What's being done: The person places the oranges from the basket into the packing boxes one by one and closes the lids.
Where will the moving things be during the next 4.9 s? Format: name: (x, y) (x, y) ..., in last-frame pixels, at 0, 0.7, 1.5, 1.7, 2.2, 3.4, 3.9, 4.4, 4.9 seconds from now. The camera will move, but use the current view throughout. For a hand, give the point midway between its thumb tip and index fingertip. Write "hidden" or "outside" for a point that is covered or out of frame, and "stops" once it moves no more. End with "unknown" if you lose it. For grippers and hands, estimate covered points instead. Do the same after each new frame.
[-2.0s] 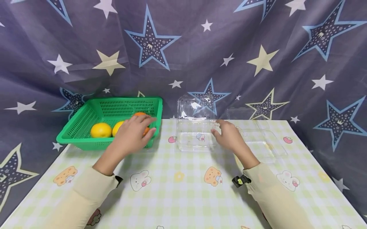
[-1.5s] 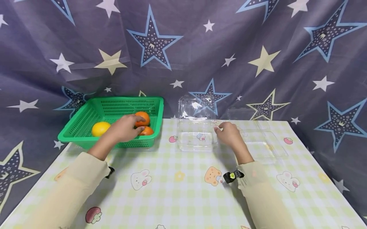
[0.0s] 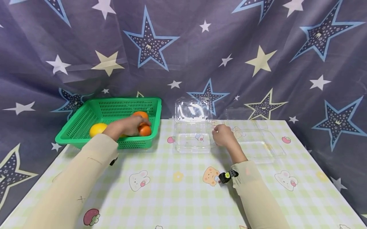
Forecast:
orange tangerine: (144, 130) (143, 122) (168, 107) (177, 111) (188, 127) (190, 135) stops
left hand: (142, 130) (143, 125) (167, 109) (177, 114) (187, 129) (189, 135) (184, 128) (159, 112) (141, 114)

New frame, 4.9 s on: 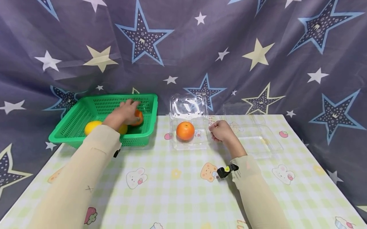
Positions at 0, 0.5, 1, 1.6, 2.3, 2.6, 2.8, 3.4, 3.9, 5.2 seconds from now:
orange tangerine: (137, 118) (137, 117) (139, 119) (138, 112) (145, 94) (159, 96) (167, 99) (192, 117) (201, 129) (201, 136)
left hand: (137, 111) (136, 116) (136, 121) (135, 114) (145, 98) (159, 98) (167, 102) (191, 120) (201, 131) (199, 134)

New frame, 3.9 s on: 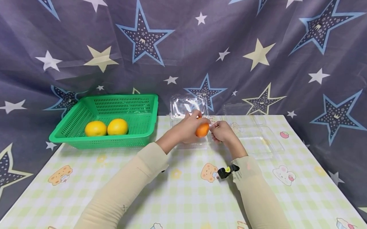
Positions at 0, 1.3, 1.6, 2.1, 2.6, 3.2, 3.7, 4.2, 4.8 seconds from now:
left hand: (201, 131) (199, 134) (198, 135) (191, 122) (177, 111) (167, 107) (165, 105) (166, 103) (167, 107)

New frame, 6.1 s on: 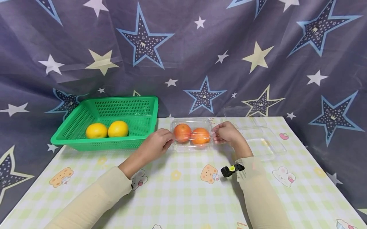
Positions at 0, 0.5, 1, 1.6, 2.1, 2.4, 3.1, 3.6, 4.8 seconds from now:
orange tangerine: (182, 133) (182, 133) (182, 133) (182, 133) (182, 133) (182, 133) (182, 133) (179, 131) (180, 121)
orange tangerine: (200, 136) (200, 136) (200, 136) (200, 136) (200, 136) (200, 136) (200, 136) (199, 135) (197, 126)
clear plastic clamshell box: (192, 134) (192, 135) (191, 134) (191, 134) (190, 134) (191, 134) (191, 133) (191, 133) (190, 125)
left hand: (169, 140) (170, 146) (170, 144) (168, 144) (168, 144) (167, 142) (167, 142) (167, 142) (167, 131)

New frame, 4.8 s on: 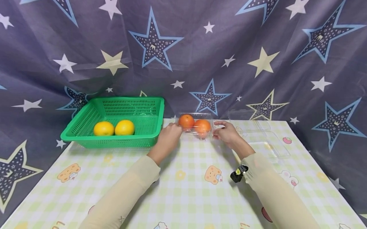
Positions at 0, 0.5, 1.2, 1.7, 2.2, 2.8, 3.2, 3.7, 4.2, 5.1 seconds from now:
clear plastic clamshell box: (259, 138) (259, 138) (259, 138) (259, 138) (259, 138) (256, 139) (256, 139) (255, 139) (254, 139) (237, 143)
left hand: (173, 132) (173, 131) (161, 123) (128, 121) (109, 122) (107, 125) stops
right hand: (209, 128) (209, 127) (232, 122) (260, 124) (270, 134) (268, 138) (264, 133) (262, 133) (263, 133) (249, 138)

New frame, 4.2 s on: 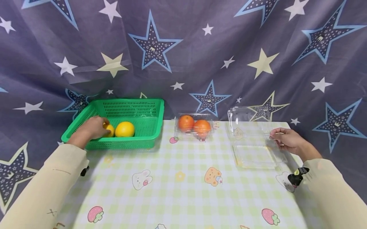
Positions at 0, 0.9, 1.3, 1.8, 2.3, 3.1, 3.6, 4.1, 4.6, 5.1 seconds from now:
yellow citrus fruit: (108, 130) (108, 130) (108, 130) (108, 130) (107, 130) (108, 129) (108, 126) (114, 116) (132, 110) (159, 122)
clear plastic clamshell box: (253, 141) (236, 145) (228, 146) (218, 146) (206, 146) (200, 145) stops
left hand: (107, 128) (108, 128) (108, 128) (108, 127) (108, 128) (109, 129) (109, 126) (116, 116) (134, 112) (162, 125)
right hand: (263, 135) (249, 139) (242, 140) (231, 141) (220, 140) (214, 140) stops

